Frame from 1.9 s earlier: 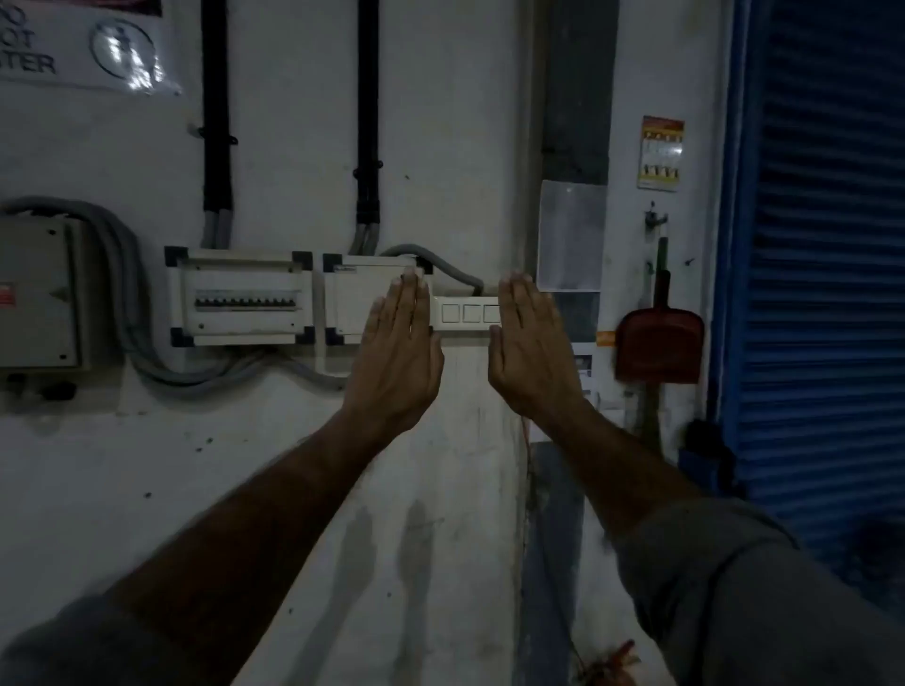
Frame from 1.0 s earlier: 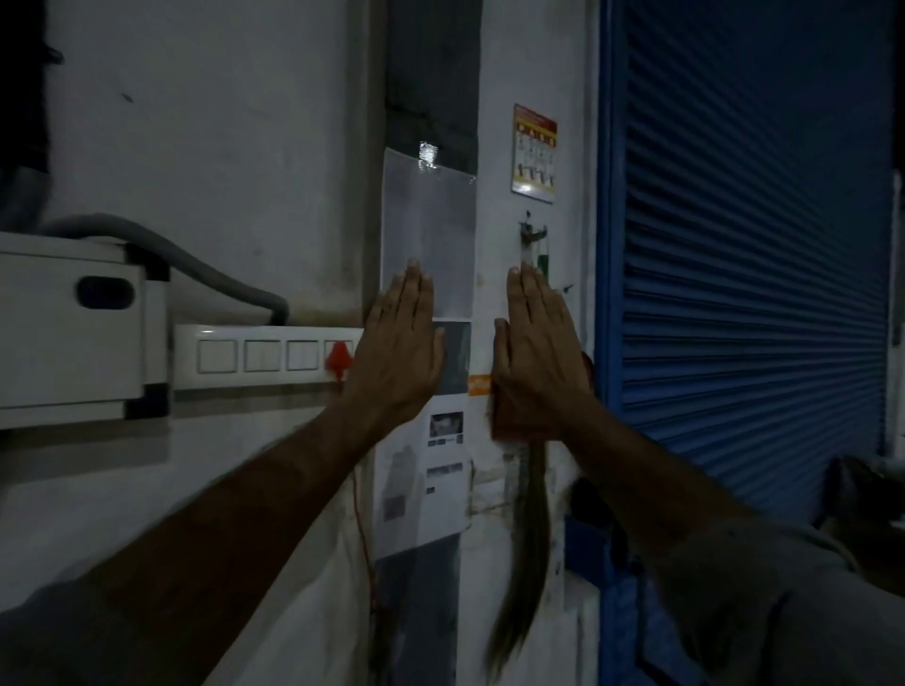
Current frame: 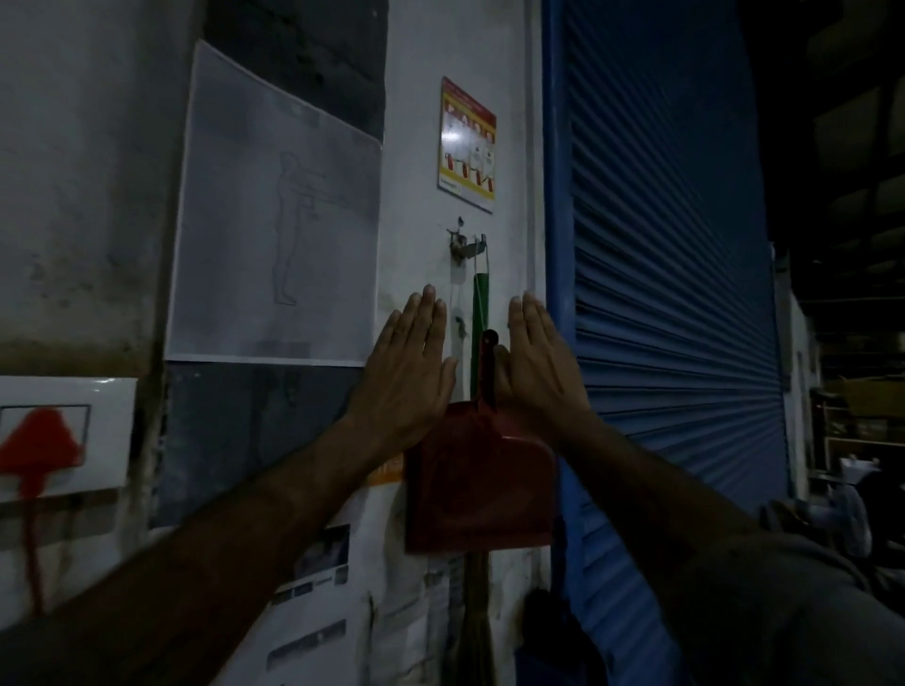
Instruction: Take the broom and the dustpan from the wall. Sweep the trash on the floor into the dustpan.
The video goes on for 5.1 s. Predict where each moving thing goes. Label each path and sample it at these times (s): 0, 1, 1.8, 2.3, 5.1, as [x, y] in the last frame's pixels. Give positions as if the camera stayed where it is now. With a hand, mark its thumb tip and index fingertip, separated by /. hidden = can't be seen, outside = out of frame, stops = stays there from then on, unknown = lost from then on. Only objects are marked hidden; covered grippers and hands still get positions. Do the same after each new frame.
red plastic dustpan: [481, 474] [519, 443] [531, 392] [490, 407] hidden
left hand: [450, 359]/[436, 303] [500, 311]/[475, 286] [534, 279]/[528, 295] [505, 303]/[483, 284] unknown
right hand: [496, 342]/[521, 301] [501, 287]/[500, 290] [515, 221]/[502, 221] [512, 202]/[503, 188] unknown

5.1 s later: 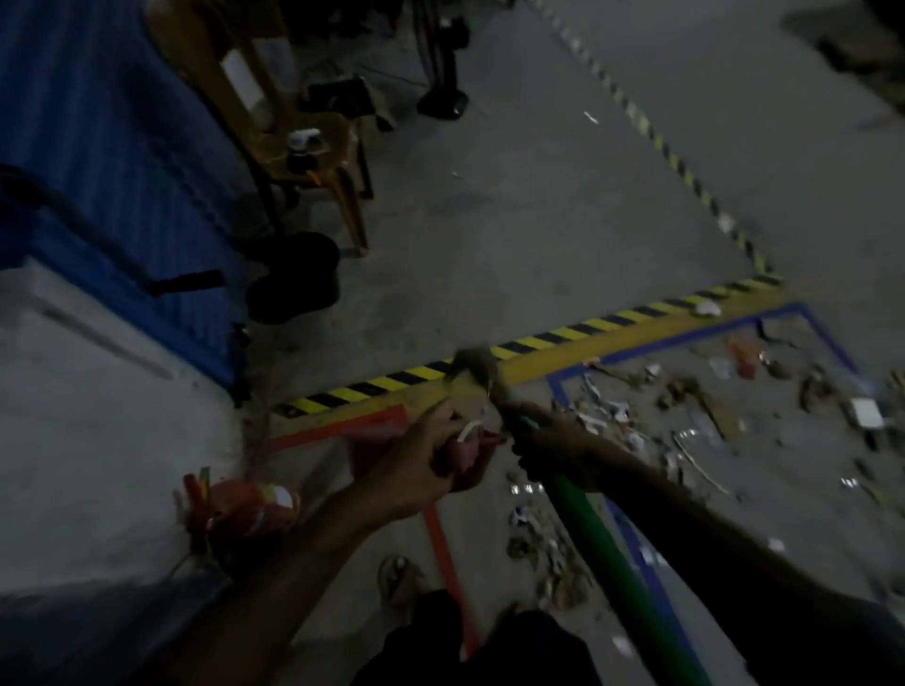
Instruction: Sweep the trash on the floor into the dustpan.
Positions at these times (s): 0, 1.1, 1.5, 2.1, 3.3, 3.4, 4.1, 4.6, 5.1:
red plastic dustpan: [403, 453] [858, 597] [873, 613] [773, 478] [538, 506] [543, 511] [548, 510] [570, 551] [621, 569]
grass broom with green handle: [544, 467] outside outside [841, 539] [576, 623] [599, 642] [567, 670] outside outside
left hand: [469, 463]/[476, 455] outside [830, 662]/outside [720, 530]/[702, 534] [523, 533]/[515, 538] [527, 538]/[520, 542] [530, 535]/[522, 535] [549, 575]/[540, 576] [601, 591]/[592, 593]
right hand: [514, 443]/[501, 413] outside/[888, 682] outside [789, 583]/[793, 576] [572, 643]/[582, 623] [593, 657]/[608, 641] outside/[572, 682] outside outside

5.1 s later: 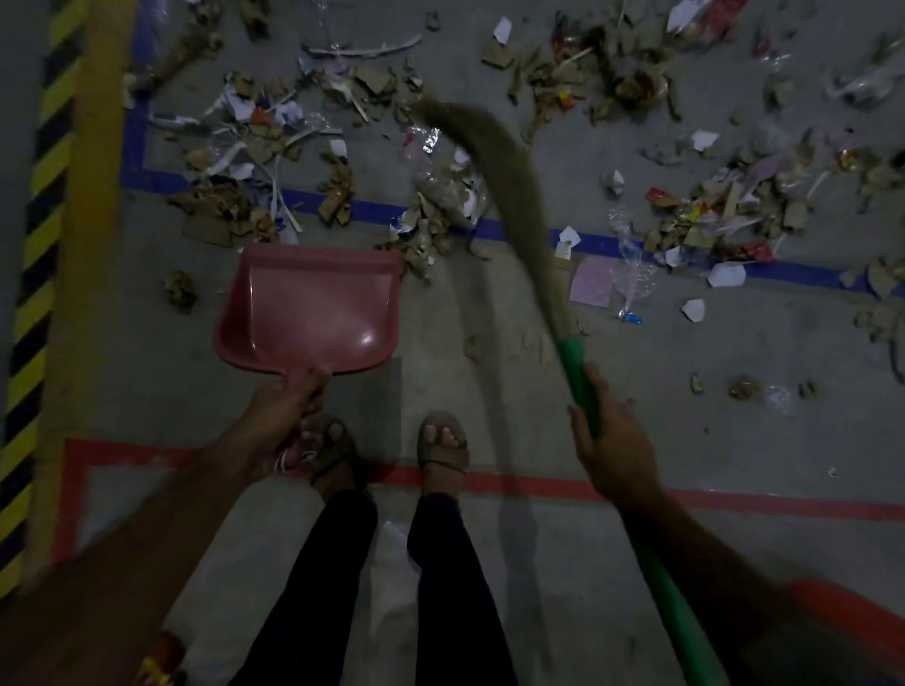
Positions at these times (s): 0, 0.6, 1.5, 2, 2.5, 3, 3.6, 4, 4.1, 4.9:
red plastic dustpan: [311, 311] [300, 355] [299, 370] [168, 414] [22, 478] [105, 386] [103, 381] [156, 376] [168, 363] [63, 453]
grass broom with green handle: [575, 368] [615, 305] [670, 417] [460, 424] [223, 388] [437, 299] [364, 438] [519, 345] [546, 319] [309, 362]
left hand: [331, 365]/[313, 390] [314, 409]/[298, 431] [313, 426]/[304, 455] [194, 472]/[172, 497] [66, 529]/[45, 557] [142, 435]/[121, 458] [137, 436]/[115, 460] [185, 427]/[168, 447] [198, 415]/[183, 433] [101, 507]/[77, 537]
right hand: [572, 409]/[592, 361] [610, 322]/[627, 286] [674, 446]/[685, 421] [472, 485]/[468, 425] [260, 404]/[212, 375] [447, 330]/[460, 313] [392, 484]/[370, 435] [522, 374]/[531, 335] [546, 355]/[561, 311] [328, 385]/[312, 350]

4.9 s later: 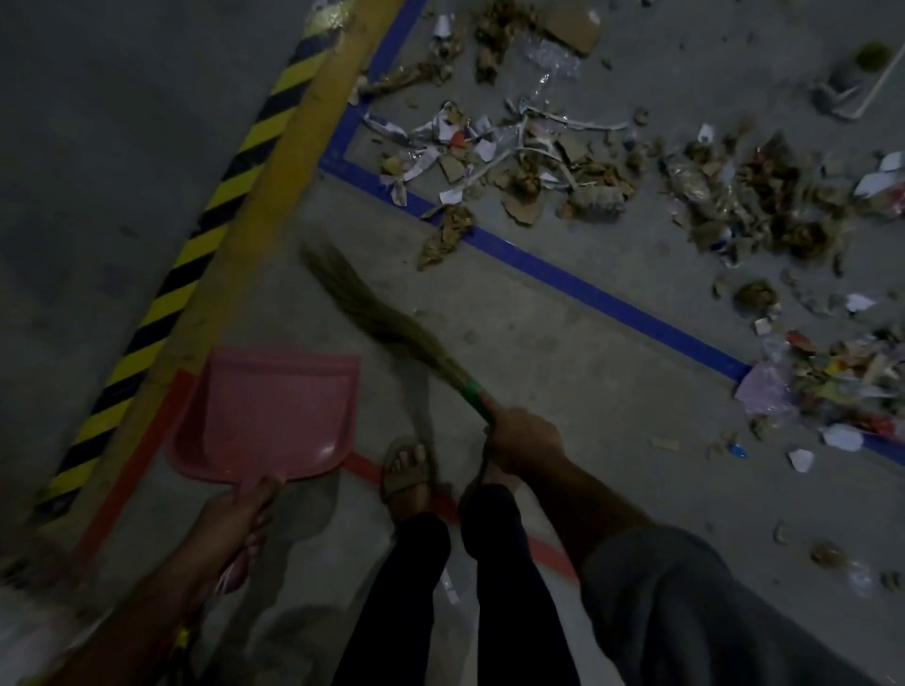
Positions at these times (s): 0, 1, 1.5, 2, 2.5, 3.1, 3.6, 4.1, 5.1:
red plastic dustpan: [269, 416] [423, 316] [458, 263] [287, 191] [295, 72] [384, 103] [446, 89] [378, 59] [401, 21]
grass broom with green handle: [477, 399] [633, 436] [736, 411] [483, 249] [443, 225] [630, 237] [629, 273] [699, 220] [606, 136]
left hand: [281, 478]/[263, 502] [425, 378]/[404, 392] [465, 322]/[450, 339] [294, 262]/[267, 273] [300, 132]/[280, 139] [376, 154]/[355, 158] [438, 144]/[421, 146] [374, 118]/[358, 123] [397, 70]/[382, 73]
right hand: [490, 428]/[480, 387] [637, 471]/[644, 432] [721, 459]/[750, 413] [512, 287]/[482, 235] [455, 251]/[440, 213] [617, 253]/[646, 235] [617, 311]/[645, 277] [674, 262]/[715, 221] [593, 159]/[623, 133]

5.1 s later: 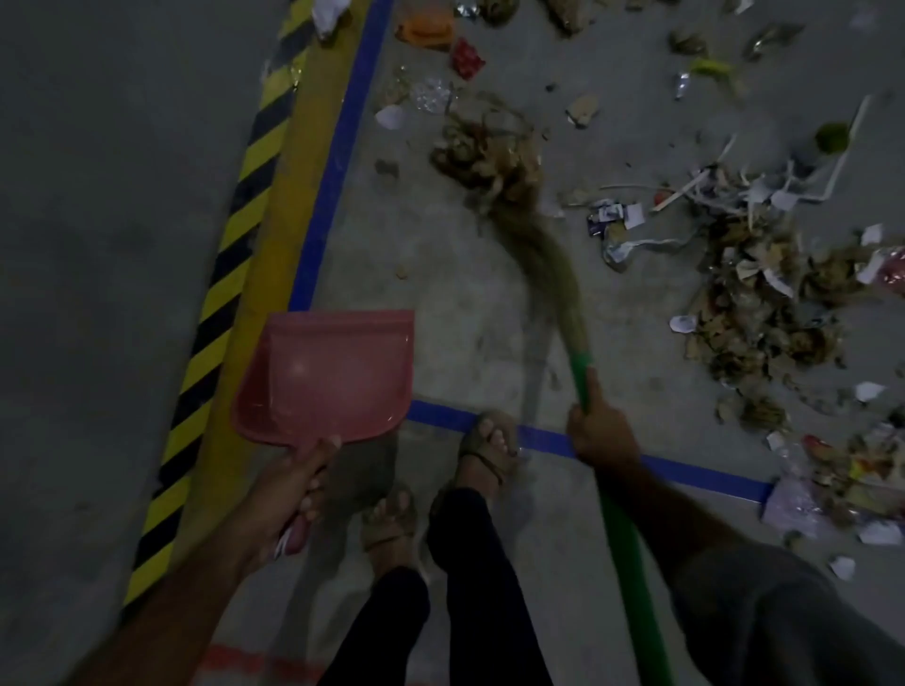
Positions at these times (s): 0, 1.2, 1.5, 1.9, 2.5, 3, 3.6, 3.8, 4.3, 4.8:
red plastic dustpan: [328, 376] [373, 253] [302, 217] [158, 222] [206, 187] [211, 85] [539, 22] outside outside outside
grass broom with green handle: [583, 373] [710, 392] [693, 354] [483, 367] [478, 252] [392, 150] [722, 172] [734, 133] [464, 177] [709, 149]
left hand: [339, 439]/[322, 461] [376, 320]/[370, 341] [311, 287]/[287, 304] [160, 298]/[128, 310] [219, 254]/[193, 270] [217, 158]/[182, 166] [512, 79]/[496, 75] [510, 49]/[490, 38] [257, 31]/[229, 12] [427, 35]/[396, 28]
right hand: [575, 407]/[601, 365] [693, 430]/[723, 399] [672, 414]/[714, 353] [486, 412]/[488, 356] [474, 314]/[498, 246] [389, 189]/[397, 134] [691, 183]/[738, 177] [697, 164]/[748, 141] [461, 204]/[471, 177] [671, 173]/[726, 159]

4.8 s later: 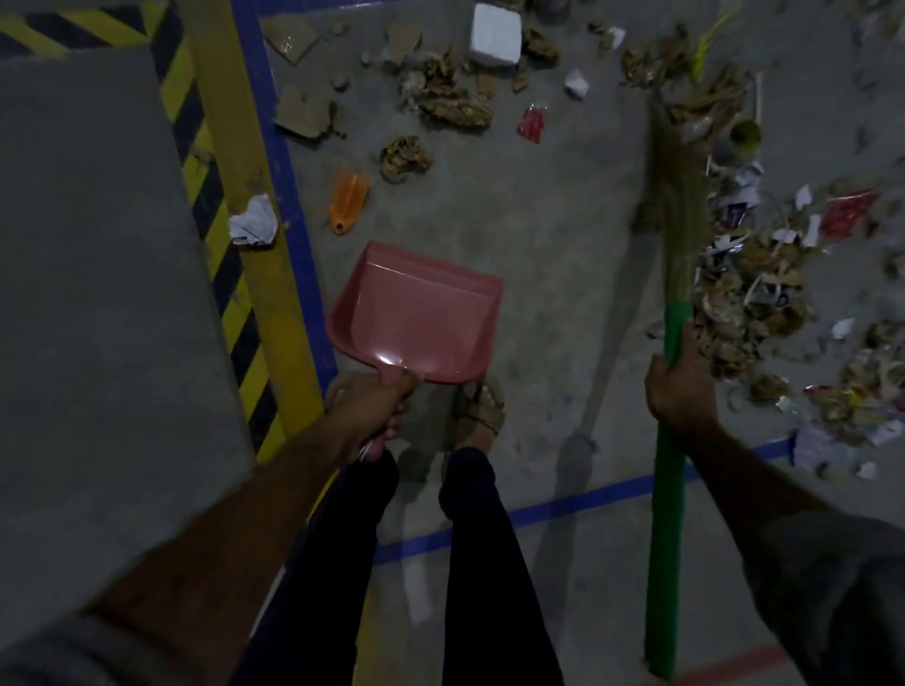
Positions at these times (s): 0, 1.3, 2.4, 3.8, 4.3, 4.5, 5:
red plastic dustpan: [419, 314] [273, 263] [242, 82] outside outside outside outside
grass broom with green handle: [679, 324] [477, 285] [468, 171] [625, 98] [542, 146] [617, 124] outside
orange plastic scrap: [348, 201] [439, 148] [656, 114] stops
crumpled white paper: [253, 222] [359, 110] hidden outside outside outside outside
white square block: [496, 34] [496, 34] [496, 34] outside outside stops
left hand: [421, 370]/[400, 393] [278, 325]/[260, 340] [256, 161]/[224, 173] [303, 10]/[274, 7] outside outside outside
right hand: [656, 357]/[695, 324] [475, 313]/[494, 276] [469, 230]/[487, 170] [599, 134]/[641, 106] [524, 169]/[556, 147] [590, 161]/[631, 126] [426, 17]/outside

